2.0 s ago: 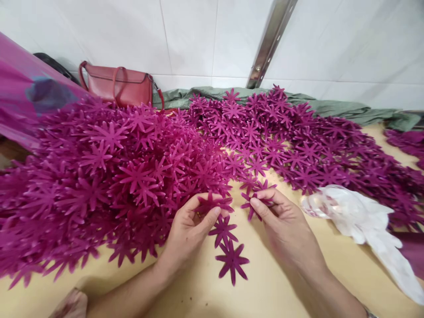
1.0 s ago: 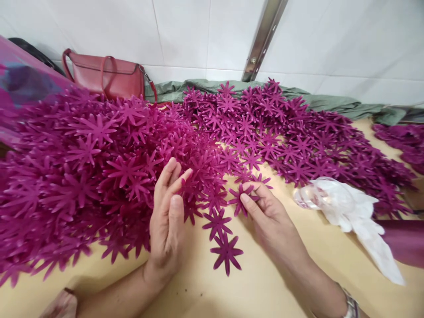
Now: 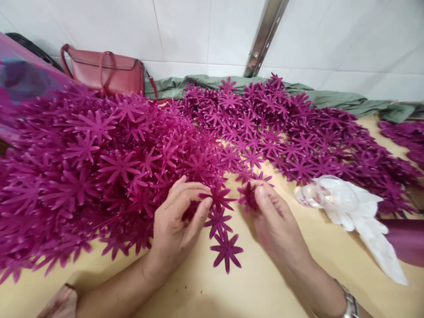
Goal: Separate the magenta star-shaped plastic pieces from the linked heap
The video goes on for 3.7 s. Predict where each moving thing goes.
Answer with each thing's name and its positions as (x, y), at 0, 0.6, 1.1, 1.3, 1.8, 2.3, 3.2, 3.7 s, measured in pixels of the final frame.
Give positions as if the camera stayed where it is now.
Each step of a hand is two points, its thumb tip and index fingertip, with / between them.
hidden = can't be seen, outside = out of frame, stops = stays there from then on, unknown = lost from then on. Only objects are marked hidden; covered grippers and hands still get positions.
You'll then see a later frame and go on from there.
magenta star piece: (250, 194) (257, 197) (260, 183) (245, 166) (161, 119) (145, 116) hidden hidden
magenta star piece: (216, 198) (223, 217) (241, 247) (246, 264) (242, 275) (233, 257) (235, 237) hidden
left hand: (209, 201)/(212, 203) (212, 215)/(219, 214) (229, 240)/(238, 242) (236, 255)/(244, 258) (230, 266)/(240, 271) (227, 255)/(227, 257) (227, 236)/(223, 239) (209, 198)/(204, 187)
right hand: (248, 188)/(244, 192) (251, 184)/(250, 199) (265, 173)/(253, 187) (244, 157)/(237, 179) (150, 98)/(142, 110) (132, 81)/(125, 103) (147, 135)/(133, 111) (225, 170)/(216, 158)

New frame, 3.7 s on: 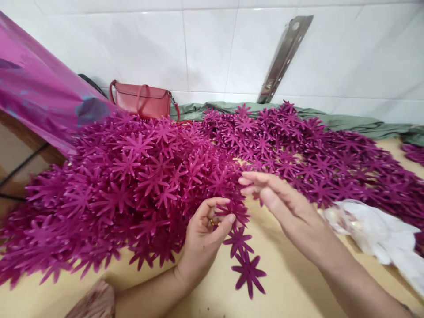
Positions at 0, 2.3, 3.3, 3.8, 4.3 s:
magenta star piece stack: (238, 240) (238, 240) (240, 227) (242, 218) (233, 222)
left hand: (234, 215)/(228, 204) (159, 193)/(147, 151) (244, 252)/(262, 244) (244, 224)/(247, 223) (236, 205)/(235, 210)
right hand: (253, 189)/(241, 177) (256, 196)/(243, 181) (274, 188)/(267, 178) (282, 189)/(272, 185) (240, 219)/(239, 204)

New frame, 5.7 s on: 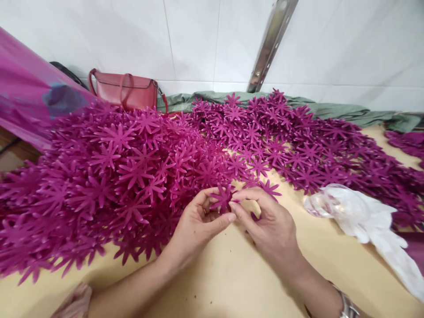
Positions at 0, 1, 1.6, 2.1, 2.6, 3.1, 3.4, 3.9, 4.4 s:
magenta star piece stack: (223, 198) (222, 203) (234, 214) (225, 206) (230, 205) (230, 215) (229, 213) (223, 199) (239, 214)
left hand: (236, 211)/(224, 193) (223, 209)/(222, 198) (236, 221)/(236, 211) (228, 206)/(227, 210) (234, 210)/(230, 210) (230, 208)/(227, 221) (227, 206)/(219, 217) (223, 207)/(224, 193) (232, 211)/(232, 204)
right hand: (233, 202)/(232, 199) (256, 180)/(265, 181) (237, 196)/(231, 187) (227, 209)/(227, 204) (234, 202)/(234, 204) (229, 207)/(230, 213) (259, 180)/(258, 186) (253, 183)/(250, 183) (232, 204)/(239, 217)

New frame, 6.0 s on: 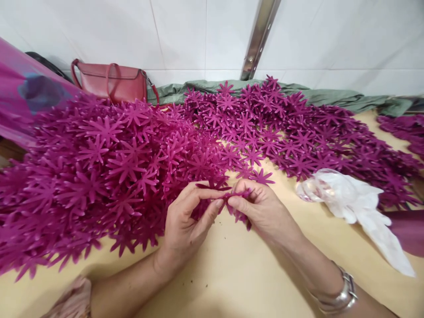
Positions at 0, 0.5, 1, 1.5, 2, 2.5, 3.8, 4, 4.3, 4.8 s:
magenta star piece stack: (233, 200) (165, 175) (227, 205) (214, 198) (250, 166) (218, 192) (228, 195) (229, 194) (212, 182) (219, 194)
left hand: (217, 203)/(222, 195) (196, 201)/(193, 172) (229, 206)/(221, 201) (224, 196)/(212, 198) (202, 191)/(200, 168) (213, 192)/(214, 192) (222, 203)/(222, 189) (219, 200)/(222, 192) (198, 183)/(197, 180) (211, 194)/(214, 196)
right hand: (225, 195)/(236, 204) (250, 170)/(238, 164) (226, 202)/(224, 177) (221, 198)/(218, 198) (252, 169)/(252, 164) (235, 186)/(224, 192) (225, 194)/(229, 200) (224, 195)/(237, 207) (241, 176)/(242, 188) (242, 173)/(244, 182)

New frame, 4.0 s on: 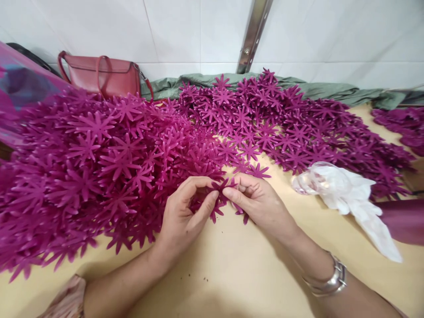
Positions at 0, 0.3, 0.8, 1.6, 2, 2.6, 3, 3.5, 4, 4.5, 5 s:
magenta star piece stack: (225, 188) (208, 177) (215, 188) (212, 188) (215, 195) (248, 162) (240, 172) (226, 192) (226, 193) (229, 200) (239, 175)
left hand: (215, 194)/(218, 186) (194, 178)/(193, 175) (208, 188)/(210, 191) (212, 185)/(206, 196) (221, 191)/(209, 201) (213, 187)/(207, 190) (205, 190)/(197, 168) (222, 201)/(222, 190) (223, 201)/(224, 202) (215, 195)/(217, 193) (191, 192)/(197, 176)
right hand: (220, 189)/(234, 200) (237, 170)/(239, 182) (238, 166)/(240, 176) (217, 200)/(218, 177) (215, 198)/(218, 193) (251, 160)/(253, 160) (236, 170)/(240, 173) (218, 187)/(227, 197) (218, 188)/(228, 199) (229, 185)/(238, 199) (232, 173)/(232, 174)

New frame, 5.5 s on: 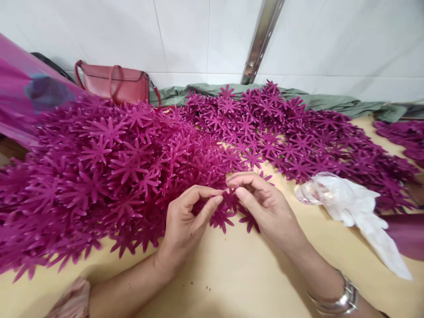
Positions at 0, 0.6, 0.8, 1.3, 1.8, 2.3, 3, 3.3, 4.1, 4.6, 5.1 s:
magenta star piece stack: (230, 193) (226, 194) (219, 196) (216, 191) (210, 186) (216, 195) (208, 189) (220, 196) (215, 191) hidden hidden
dark magenta star piece: (250, 217) (250, 217) (250, 217) (250, 217) (250, 217) (250, 217) (250, 217) (250, 217) (250, 217) (248, 218) (250, 186)
left hand: (220, 198)/(221, 195) (222, 195)/(220, 197) (224, 193)/(218, 204) (216, 190)/(215, 197) (205, 183)/(207, 180) (224, 198)/(215, 202) (209, 185)/(211, 180) (224, 196)/(211, 203) (212, 187)/(214, 183) (188, 192)/(202, 163) (234, 220)/(242, 213)
right hand: (235, 188)/(232, 188) (229, 195)/(241, 180) (227, 199)/(228, 195) (251, 172)/(252, 178) (243, 175)/(239, 165) (218, 208)/(220, 194) (248, 182)/(242, 160) (218, 207)/(222, 178) (246, 172)/(246, 164) (262, 221)/(253, 205) (274, 188)/(269, 190)

